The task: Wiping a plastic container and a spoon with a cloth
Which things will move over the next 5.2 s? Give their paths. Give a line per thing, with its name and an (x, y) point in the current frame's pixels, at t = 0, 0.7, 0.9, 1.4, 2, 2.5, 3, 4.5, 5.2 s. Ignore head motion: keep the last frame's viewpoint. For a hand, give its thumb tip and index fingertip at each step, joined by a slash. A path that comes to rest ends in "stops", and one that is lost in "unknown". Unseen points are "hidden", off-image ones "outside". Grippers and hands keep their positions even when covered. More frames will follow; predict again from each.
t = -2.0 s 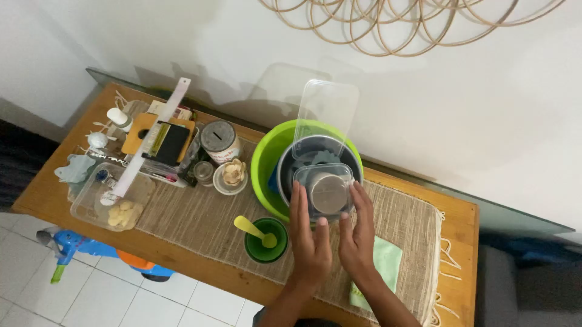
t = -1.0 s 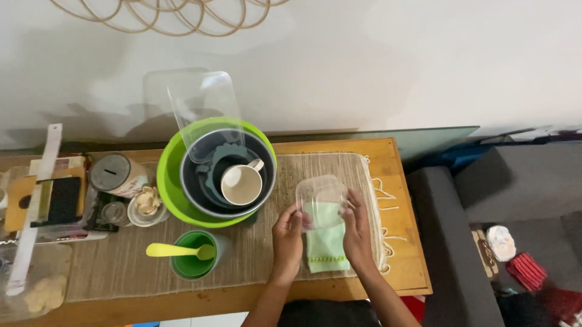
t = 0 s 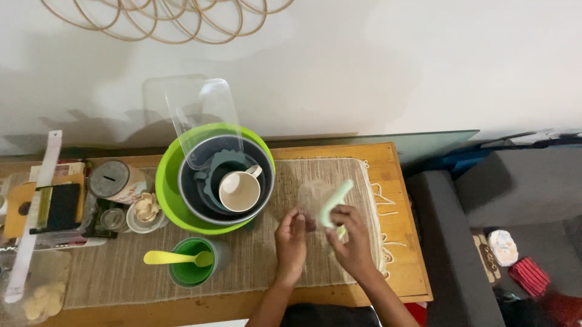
small clear plastic container: (317, 203) (307, 194) stops
light green cloth: (335, 207) (327, 195) (317, 206) (319, 204) (318, 204) (327, 202) (322, 198) (318, 208) (316, 209)
left hand: (301, 216)/(304, 208) (295, 208)/(298, 199) (302, 212)/(298, 199) (291, 208)/(294, 197) (290, 208)/(290, 199) (293, 210)/(296, 202) (296, 212)/(300, 204) (290, 209)/(291, 197) (294, 210)/(296, 200)
right hand: (326, 229)/(327, 218) (332, 216)/(330, 189) (314, 233)/(309, 210) (320, 234)/(318, 207) (321, 230)/(318, 204) (327, 219)/(327, 193) (324, 210)/(321, 185) (317, 234)/(313, 208) (311, 236)/(306, 211)

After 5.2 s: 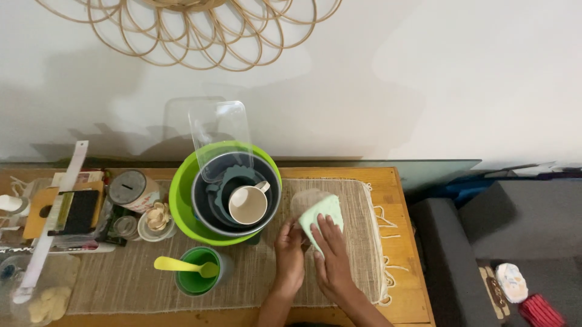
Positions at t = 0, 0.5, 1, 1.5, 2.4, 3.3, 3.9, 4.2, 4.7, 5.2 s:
small clear plastic container: (311, 212) (309, 214) (309, 214) (312, 218) stops
light green cloth: (323, 222) (328, 219) (331, 212) (330, 214) (330, 228) (329, 221) (326, 222) (331, 222) (334, 217) (328, 220)
left hand: (300, 225)/(303, 215) (297, 225)/(298, 215) (298, 225)/(300, 217) (299, 228)/(300, 218) (299, 228)/(299, 218) (305, 232)/(311, 224) (303, 229)/(308, 219) (298, 227)/(299, 217) (301, 229)/(301, 218) (304, 227)/(310, 221)
right hand: (317, 251)/(312, 226) (326, 240)/(324, 216) (330, 231)/(328, 207) (327, 230)/(324, 207) (329, 250)/(323, 228) (323, 240)/(318, 218) (317, 244)/(313, 221) (328, 243)/(325, 219) (331, 230)/(329, 206) (322, 238)/(317, 213)

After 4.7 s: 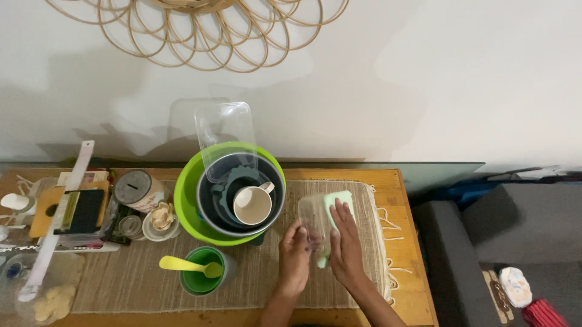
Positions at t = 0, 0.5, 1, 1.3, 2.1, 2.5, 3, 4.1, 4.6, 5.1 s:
small clear plastic container: (316, 218) (316, 221) (315, 214) (314, 220) (313, 213) (317, 220) (314, 204) stops
light green cloth: (336, 218) (330, 221) (328, 226) (336, 215) (336, 222) (334, 220) (330, 215) (335, 213) (342, 210) (342, 208)
left hand: (303, 230)/(303, 219) (306, 228)/(312, 222) (302, 223)/(305, 216) (301, 230)/(303, 221) (300, 226)/(299, 215) (304, 229)/(306, 221) (299, 217)/(299, 206) (302, 212)/(304, 201) (303, 214)/(304, 203) (305, 215)/(307, 211)
right hand: (333, 231)/(331, 207) (324, 239)/(319, 214) (324, 248)/(319, 224) (331, 233)/(330, 208) (330, 241)/(328, 217) (327, 234)/(325, 210) (323, 233)/(319, 209) (328, 234)/(326, 207) (335, 225)/(333, 200) (334, 223)/(334, 199)

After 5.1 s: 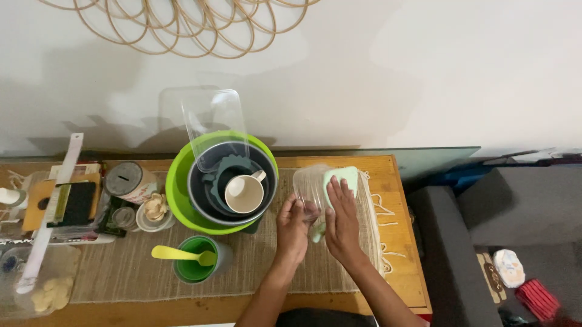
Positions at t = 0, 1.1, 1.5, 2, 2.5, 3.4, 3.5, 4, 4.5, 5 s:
small clear plastic container: (313, 190) (320, 202) stops
light green cloth: (337, 193) (330, 196) (328, 199) (326, 199) (327, 197) (336, 197) (331, 198) stops
left hand: (301, 202)/(303, 198) (300, 210)/(309, 202) stops
right hand: (329, 209)/(329, 185) (330, 206)/(321, 188) (324, 217)/(313, 201) (325, 215)/(315, 198) (325, 213)/(315, 197) (336, 204)/(328, 188) (328, 214)/(317, 200) stops

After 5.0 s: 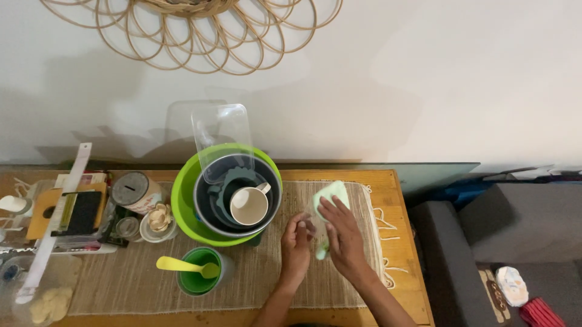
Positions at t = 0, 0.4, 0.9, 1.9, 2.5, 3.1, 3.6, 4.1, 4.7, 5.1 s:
light green cloth: (330, 209) (338, 209) (337, 216) (334, 212) (335, 221) (333, 215) (331, 218) (333, 215) (333, 214) (330, 211)
right hand: (327, 225)/(319, 207) (342, 212)/(333, 196) (344, 210)/(337, 193) (328, 224)/(330, 203) (337, 217)/(332, 203) (340, 212)/(335, 198) (340, 213)/(333, 201) (341, 211)/(334, 199) (341, 210)/(334, 196) (331, 219)/(325, 202)

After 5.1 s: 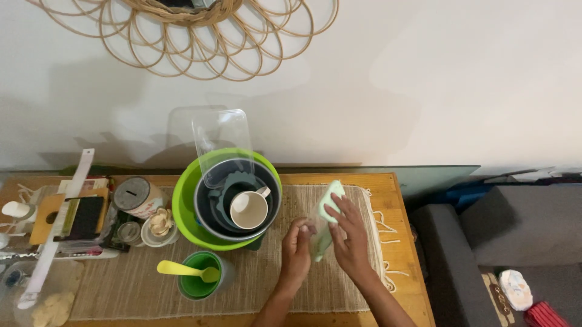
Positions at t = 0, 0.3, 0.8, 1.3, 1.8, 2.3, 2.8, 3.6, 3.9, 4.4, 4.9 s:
left hand: (304, 227)/(315, 225) (302, 227)/(312, 225) (302, 228)/(310, 224) (302, 229)/(311, 227) (303, 231)/(314, 229) (312, 223)/(321, 215) (311, 222)/(320, 217) (310, 227)/(320, 226) (308, 225)/(317, 222) stops
right hand: (330, 222)/(325, 206) (324, 228)/(318, 214) (328, 224)/(322, 209) (332, 216)/(325, 202) (338, 214)/(335, 197) (320, 239)/(334, 207) (331, 233)/(324, 215) (335, 218)/(334, 202) (323, 235)/(317, 222) stops

